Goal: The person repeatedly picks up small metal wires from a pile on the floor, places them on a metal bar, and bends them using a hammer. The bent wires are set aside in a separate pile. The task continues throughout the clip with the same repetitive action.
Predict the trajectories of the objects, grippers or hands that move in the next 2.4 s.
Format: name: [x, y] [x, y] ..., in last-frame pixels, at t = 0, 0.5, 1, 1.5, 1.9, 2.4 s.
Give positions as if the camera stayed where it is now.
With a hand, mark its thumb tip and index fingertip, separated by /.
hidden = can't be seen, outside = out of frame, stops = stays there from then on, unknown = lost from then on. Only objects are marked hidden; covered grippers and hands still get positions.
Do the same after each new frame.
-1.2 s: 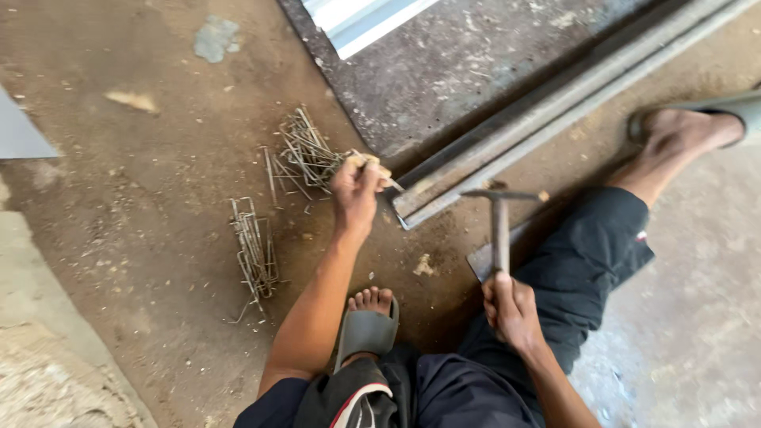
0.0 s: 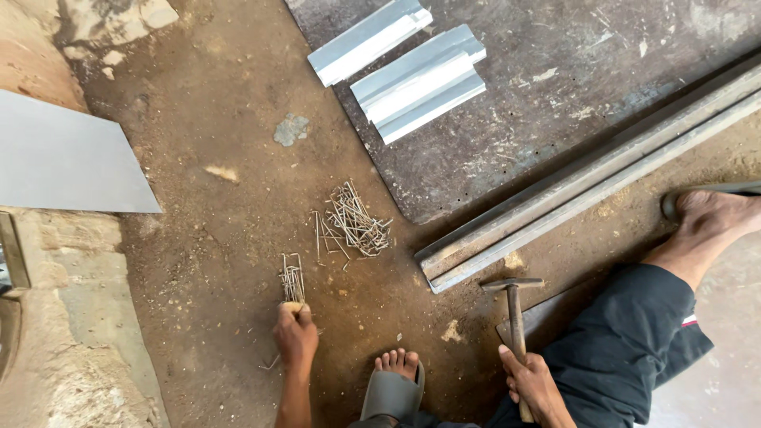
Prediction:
wooden-handled hammer: [516, 321] [515, 320] [523, 324] [511, 312] [487, 311] [490, 302]
thin bent metal wire: hidden [291, 288] [441, 249] [447, 254] [442, 250] [441, 248]
left hand: [305, 305]/[299, 306] [298, 306]/[297, 292] [445, 244]/[448, 242] [447, 249]/[450, 248] [443, 248]/[445, 247] [441, 238]/[440, 241]
right hand: [501, 349]/[509, 372] [509, 340]/[509, 367] [510, 365]/[512, 382] [514, 358]/[514, 366] [495, 350]/[500, 359] [504, 348]/[506, 362]

